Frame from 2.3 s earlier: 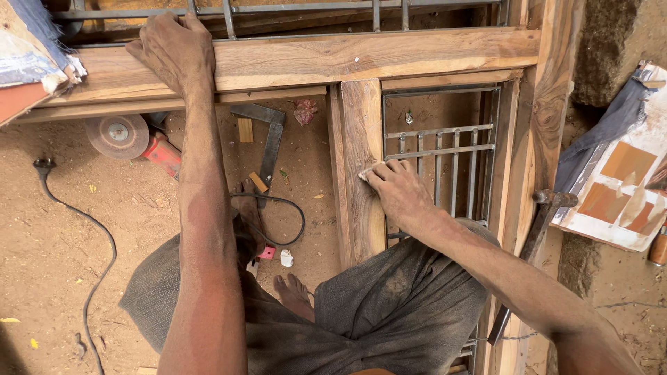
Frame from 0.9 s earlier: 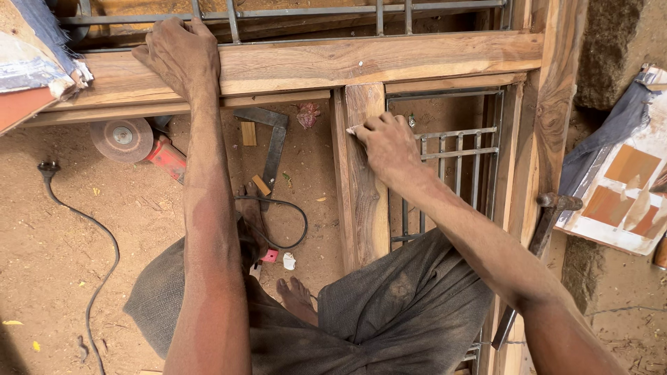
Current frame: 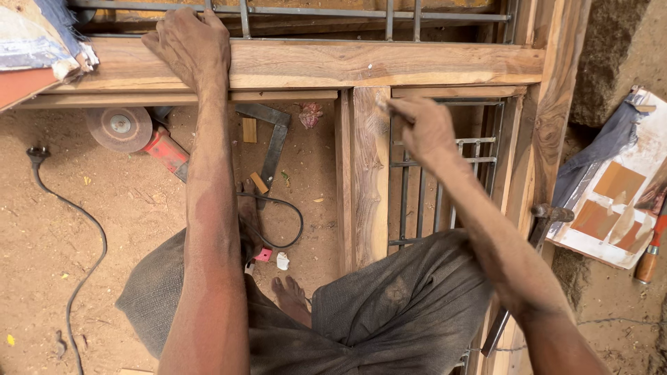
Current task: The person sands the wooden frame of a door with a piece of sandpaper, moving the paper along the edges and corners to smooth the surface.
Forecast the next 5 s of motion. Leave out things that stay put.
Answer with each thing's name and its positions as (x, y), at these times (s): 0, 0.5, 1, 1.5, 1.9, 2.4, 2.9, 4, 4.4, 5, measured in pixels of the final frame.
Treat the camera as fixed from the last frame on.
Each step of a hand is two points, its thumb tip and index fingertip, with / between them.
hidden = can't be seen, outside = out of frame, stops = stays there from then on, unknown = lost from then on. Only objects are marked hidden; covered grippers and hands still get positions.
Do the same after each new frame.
orange flat scraper with putty-coated tip: (390, 106) (383, 138) (444, 96) (497, 91) (577, 151) (559, 161) (543, 158) (537, 175) (566, 180) (540, 154)
left hand: (208, 8)/(204, 28) (206, 10)/(199, 26) (202, 19)/(197, 35) (213, 34)/(205, 46) (211, 34)/(209, 46) (204, 38)/(207, 51) (200, 35)/(202, 50) (202, 19)/(189, 25) (208, 16)/(201, 25) (196, 17)/(195, 27)
right hand: (393, 124)/(381, 113) (403, 150)/(383, 143) (453, 93)/(444, 83) (508, 94)/(504, 86) (588, 157)/(582, 150) (568, 165)/(570, 167) (520, 187)/(533, 163) (540, 190)/(534, 186) (563, 179)/(564, 170) (543, 168)/(533, 151)

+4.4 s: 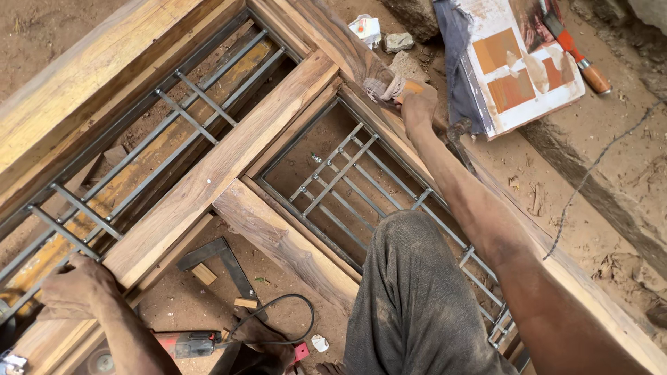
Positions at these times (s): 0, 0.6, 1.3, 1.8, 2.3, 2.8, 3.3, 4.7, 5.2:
orange flat scraper with putty-coated tip: (406, 89) (375, 90) (377, 95) (351, 84) (368, 102) (374, 90) (302, 82) (376, 106) (347, 96)
left hand: (78, 260)/(79, 270) (72, 268)/(76, 277) (70, 266)/(80, 277) (69, 275)/(72, 286) (78, 275)/(89, 284) (76, 262)/(85, 278) (70, 264)/(77, 278) (60, 283)/(71, 296) (68, 293)/(77, 304)
right hand: (403, 91)/(399, 83) (388, 96)/(370, 93) (389, 107)/(378, 99) (341, 83)/(335, 104) (356, 102)/(356, 114) (361, 102)/(357, 94) (316, 103)/(294, 87) (386, 135)/(383, 125) (356, 130)/(346, 112)

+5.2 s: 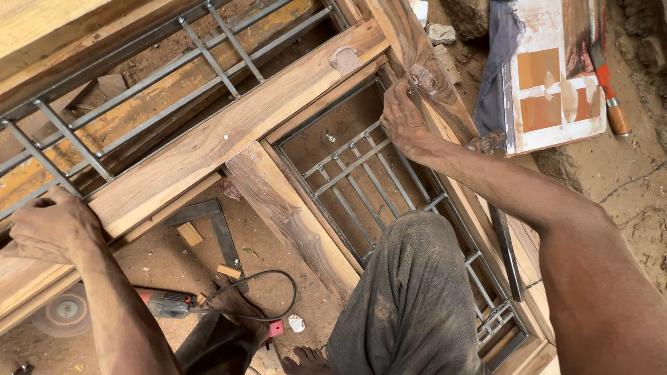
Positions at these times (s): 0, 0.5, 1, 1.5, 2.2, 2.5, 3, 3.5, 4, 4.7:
orange flat scraper with putty-coated tip: (407, 81) (423, 96) (352, 60) (311, 112) (279, 134) (306, 132) (277, 132) (284, 128) (292, 115) (317, 97)
left hand: (58, 201)/(66, 216) (61, 180)/(59, 193) (63, 177)/(67, 196) (68, 178)/(77, 194) (61, 178)/(73, 195) (67, 181)/(78, 197) (65, 179)/(77, 198) (62, 182)/(77, 197) (61, 179)/(73, 196) (66, 181)/(76, 197)
right hand: (404, 120)/(401, 98) (411, 123)/(407, 121) (372, 87)/(354, 63) (337, 130)/(309, 113) (299, 160)/(280, 144) (340, 140)/(305, 140) (310, 129)/(288, 151) (322, 130)/(299, 134) (315, 135)/(295, 120) (344, 119)/(313, 105)

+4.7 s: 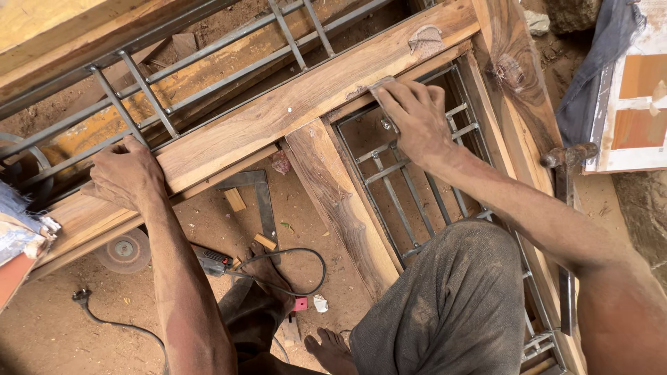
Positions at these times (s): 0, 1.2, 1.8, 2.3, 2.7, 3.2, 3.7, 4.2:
orange flat scraper with putty-coated tip: (384, 89) (337, 119) (338, 128) (339, 119) (346, 130) (338, 127) (434, 42) hidden
left hand: (132, 139)/(139, 155) (130, 132)/(135, 149) (126, 129)/(137, 146) (128, 124)/(134, 142) (129, 130)/(137, 148) (130, 131)/(137, 148) (125, 136)/(132, 154) (119, 122)/(124, 141)
right hand: (406, 116)/(378, 97) (344, 149)/(333, 126) (366, 151)/(338, 134) (359, 136)/(339, 118) (384, 142)/(348, 137) (373, 124)/(344, 135) (447, 69)/(434, 48) (441, 86)/(418, 66)

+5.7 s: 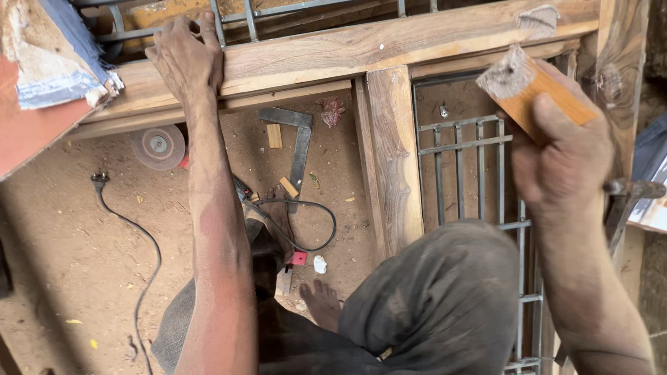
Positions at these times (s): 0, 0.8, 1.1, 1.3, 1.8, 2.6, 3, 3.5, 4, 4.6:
orange flat scraper with putty-coated tip: (537, 96) (406, 132) (403, 134) (405, 135) (412, 134) (443, 130) (439, 124) (436, 123) (438, 121) (442, 117)
small flat rectangular wood piece: (274, 135) (274, 135) (274, 135) (274, 135) (274, 135) (274, 135) (270, 135) (347, 115) (358, 104) (360, 100)
left hand: (209, 12)/(200, 34) (208, 6)/(201, 26) outside/(201, 34) (204, 4)/(201, 31) (171, 16)/(179, 51) (272, 127)/(269, 127) (280, 144)/(260, 131) (344, 135)/(335, 111) (354, 115)/(349, 103) (368, 106)/(355, 98)
right hand: (539, 102)/(533, 71) (409, 138)/(411, 116) (407, 142)/(410, 120) (409, 142)/(412, 120) (419, 139)/(423, 117) (452, 137)/(458, 114) (448, 130)/(448, 112) (447, 131)/(438, 115) (449, 128)/(444, 110) (453, 123)/(449, 105)

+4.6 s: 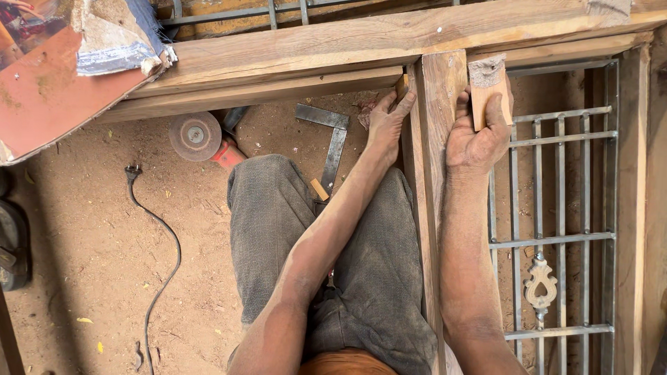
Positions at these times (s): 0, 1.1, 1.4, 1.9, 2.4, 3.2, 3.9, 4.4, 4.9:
small flat rectangular wood piece: (402, 87) (402, 78) (408, 82) (418, 88) (429, 95) (429, 95) (429, 95) (433, 90) (432, 104)
left hand: (410, 95)/(395, 94) (405, 88)/(405, 96) (405, 90)/(406, 107) (405, 101)/(401, 102) (381, 131)/(386, 139) (384, 145)/(388, 146) (388, 150)/(387, 157) (415, 97)/(393, 98) (414, 107)/(396, 105)
right hand: (503, 96)/(497, 81) (493, 95)/(488, 82) (492, 98)/(486, 86) (496, 99)/(487, 86) (502, 99)/(492, 86) (509, 101)/(503, 86) (503, 101)/(497, 86) (505, 107)/(495, 96) (505, 108)/(495, 97)

